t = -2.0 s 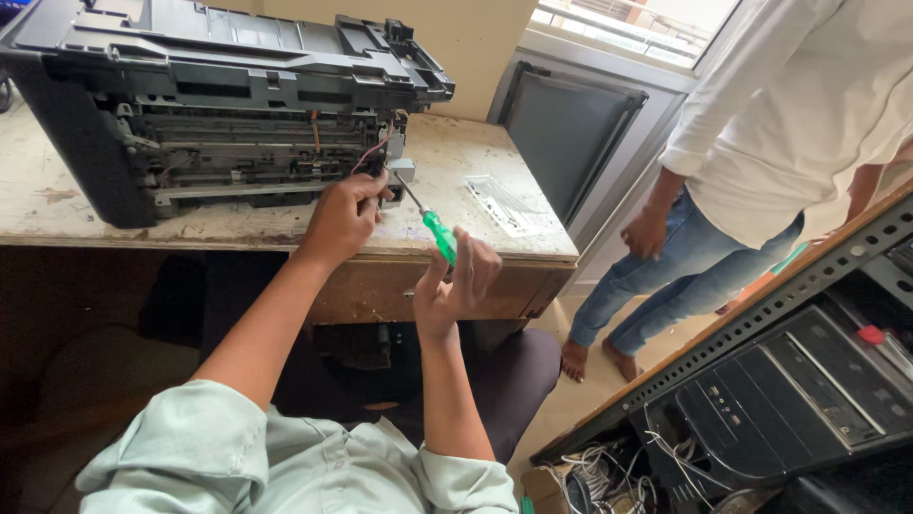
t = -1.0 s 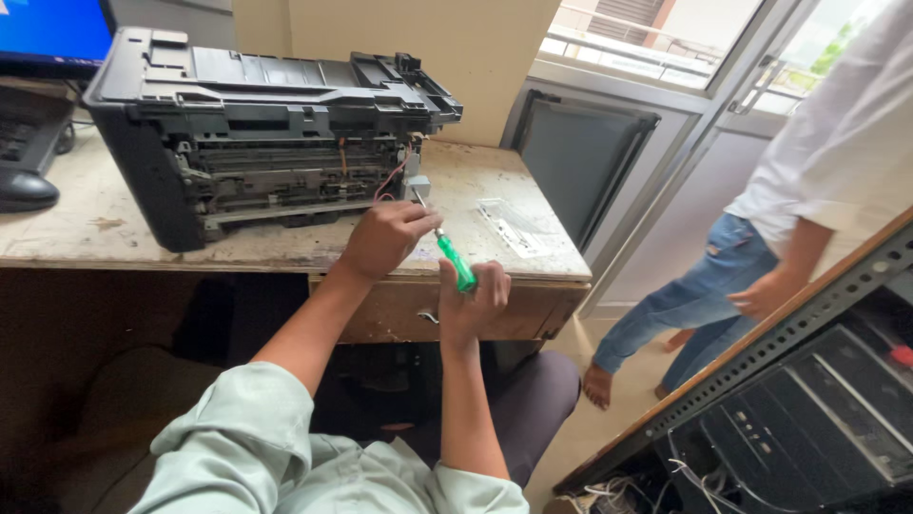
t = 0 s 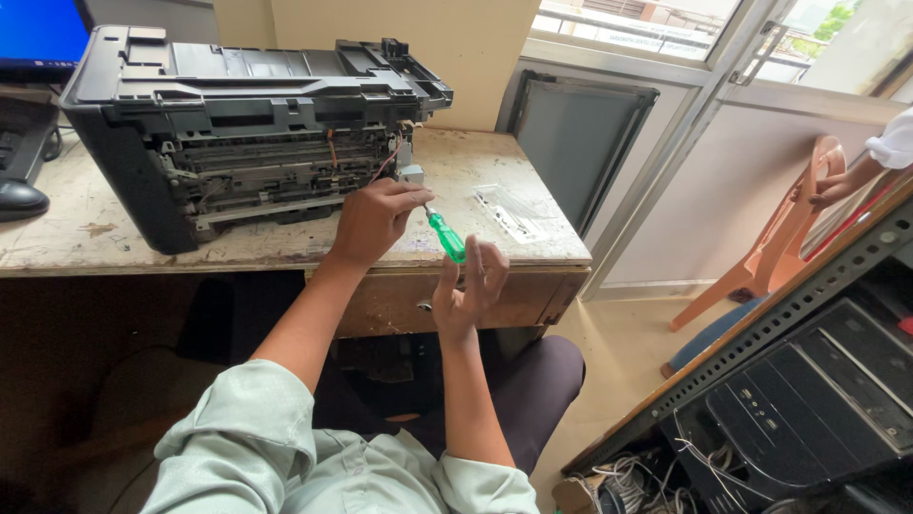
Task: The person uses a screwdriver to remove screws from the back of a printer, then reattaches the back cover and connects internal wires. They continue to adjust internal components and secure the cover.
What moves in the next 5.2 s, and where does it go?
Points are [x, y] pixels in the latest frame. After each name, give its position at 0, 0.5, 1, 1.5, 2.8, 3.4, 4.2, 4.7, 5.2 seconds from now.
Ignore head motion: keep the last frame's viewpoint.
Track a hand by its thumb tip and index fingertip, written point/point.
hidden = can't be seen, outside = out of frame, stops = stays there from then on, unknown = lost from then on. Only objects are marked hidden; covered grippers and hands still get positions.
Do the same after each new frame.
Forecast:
green-handled screwdriver: [435, 221] [452, 219] [447, 231] [446, 223] [441, 221] [441, 225] [461, 232] [462, 249] [459, 249]
left hand: [416, 203]/[432, 197] [384, 177]/[390, 154] [377, 175]/[389, 156] [395, 185]/[399, 160] [401, 179]/[413, 168] [401, 181]/[413, 174] [396, 183]/[406, 177] [406, 221]/[413, 206] [409, 220]/[416, 208]
right hand: [450, 255]/[470, 237] [468, 238]/[479, 244] [446, 241]/[449, 227] [433, 226]/[471, 212] [435, 226]/[454, 205] [439, 235]/[449, 216] [451, 237]/[466, 224] [456, 255]/[467, 247] [454, 252]/[465, 247]

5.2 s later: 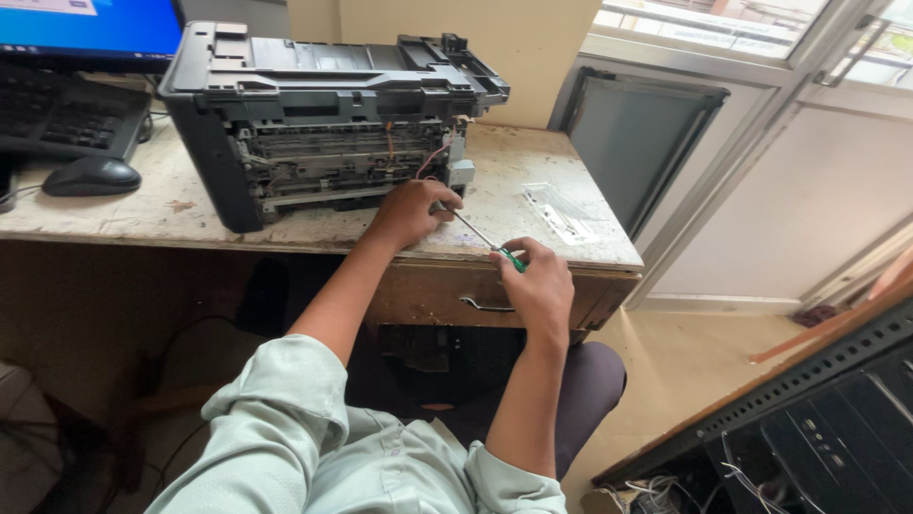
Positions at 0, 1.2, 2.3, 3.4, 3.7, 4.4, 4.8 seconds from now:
green-handled screwdriver: [499, 251] [492, 264] [478, 257] stops
left hand: [451, 220]/[459, 208] [427, 220]/[445, 204] [436, 218]/[443, 208] [451, 234]/[461, 225] stops
right hand: [494, 254]/[505, 250] [483, 264]/[498, 257] [481, 245]/[494, 261] [466, 258]/[489, 254] [466, 254]/[487, 258] [469, 251]/[486, 260] [459, 264]/[490, 257]

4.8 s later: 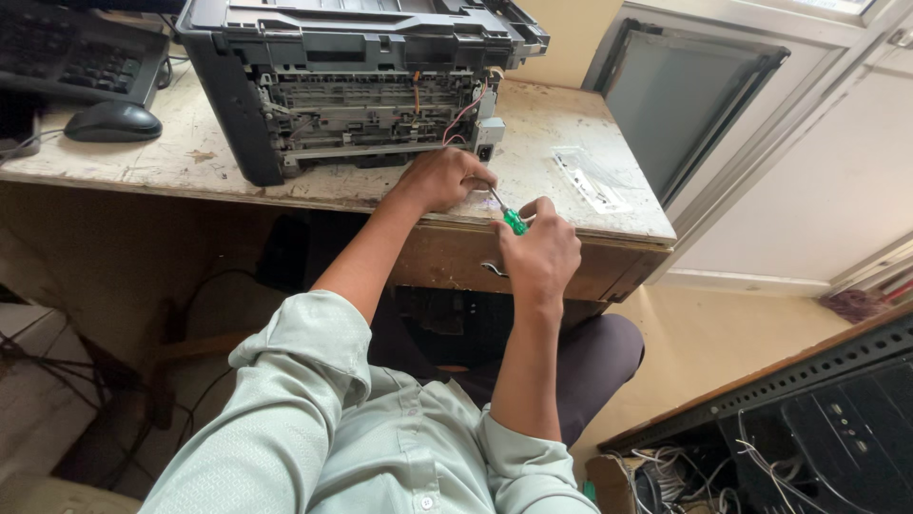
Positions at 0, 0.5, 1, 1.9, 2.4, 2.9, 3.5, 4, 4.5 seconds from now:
left hand: [484, 190]/[493, 185] [487, 186]/[495, 181] [483, 188]/[492, 182] [484, 192]/[493, 187] [484, 190]/[494, 186] [484, 189]/[493, 186] [486, 188]/[493, 184] [458, 177]/[466, 158] [458, 176]/[468, 162]
right hand: [494, 225]/[526, 220] [531, 234]/[554, 227] [509, 249]/[540, 237] [511, 261]/[540, 245] [517, 261]/[536, 247] [515, 254]/[537, 234] [508, 263]/[524, 242] [514, 258]/[548, 231] [516, 268]/[548, 250]

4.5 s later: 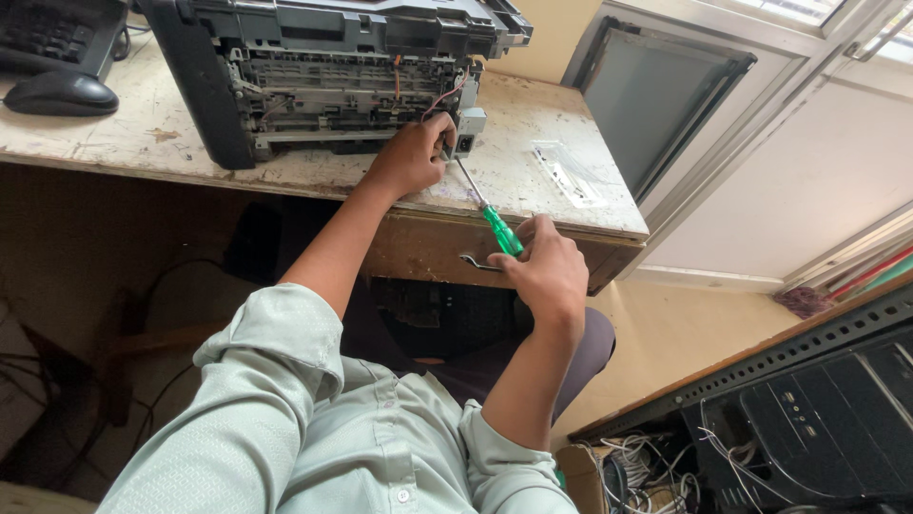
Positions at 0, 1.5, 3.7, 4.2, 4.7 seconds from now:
left hand: [435, 163]/[446, 148] [433, 160]/[445, 147] [452, 150]/[467, 127] [443, 171]/[453, 161] [435, 144]/[441, 146]
right hand: [492, 256]/[524, 239] [487, 254]/[527, 221] [454, 247]/[480, 233] [462, 248]/[483, 248] [491, 276]/[485, 265]

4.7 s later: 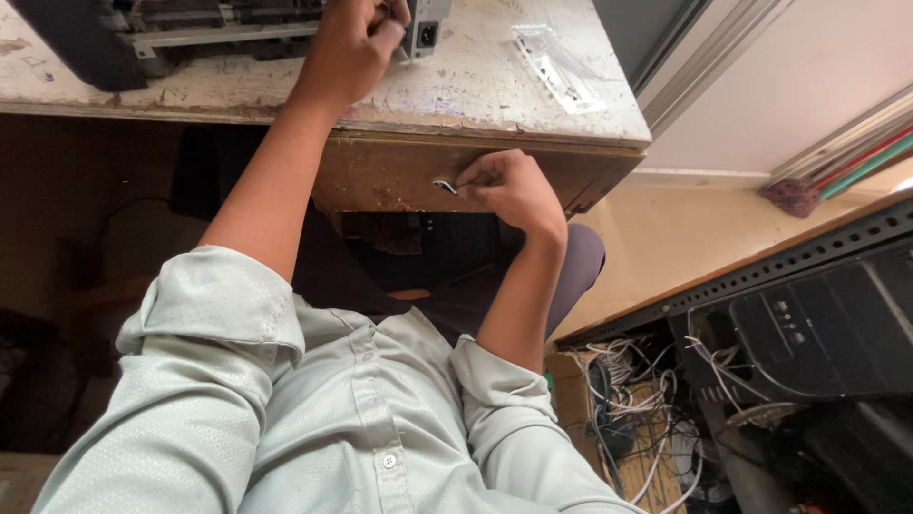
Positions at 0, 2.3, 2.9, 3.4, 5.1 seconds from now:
left hand: [391, 27]/[398, 30] [399, 120]/[400, 118] [414, 127]/[406, 128] [410, 139]/[403, 135] unknown
right hand: [472, 195]/[464, 182] [487, 273]/[481, 262] [427, 258]/[430, 249] [357, 243]/[362, 234] [498, 129]/[513, 124]

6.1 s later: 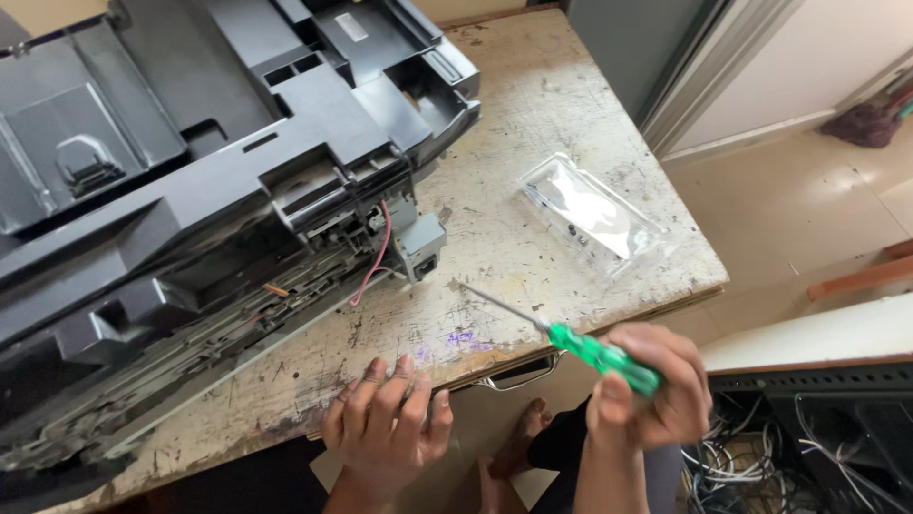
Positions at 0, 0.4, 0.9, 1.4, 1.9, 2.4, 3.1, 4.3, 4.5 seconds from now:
green-handled screwdriver: [556, 334] [527, 359] [512, 351] [494, 368] [490, 376] [516, 298] [535, 260] stops
black printer with exposed internals: [171, 221] [171, 221] [171, 221] [171, 221] [171, 221] [171, 221] [144, 197] [170, 235] [160, 229]
left hand: [439, 393]/[422, 381] [443, 394]/[427, 381] [443, 394]/[427, 379] [441, 391]/[425, 377] [441, 389]/[425, 378] [434, 410]/[411, 394] [262, 256]/[165, 177] [150, 387]/[23, 388] [128, 366]/outside
right hand: [604, 368]/[626, 336] [577, 417]/[606, 383] [558, 412]/[584, 381] [525, 439]/[551, 421] [483, 441]/[544, 435] [534, 342]/[570, 332] [458, 332]/[489, 289] [399, 338]/[416, 330] [396, 326]/[413, 329]

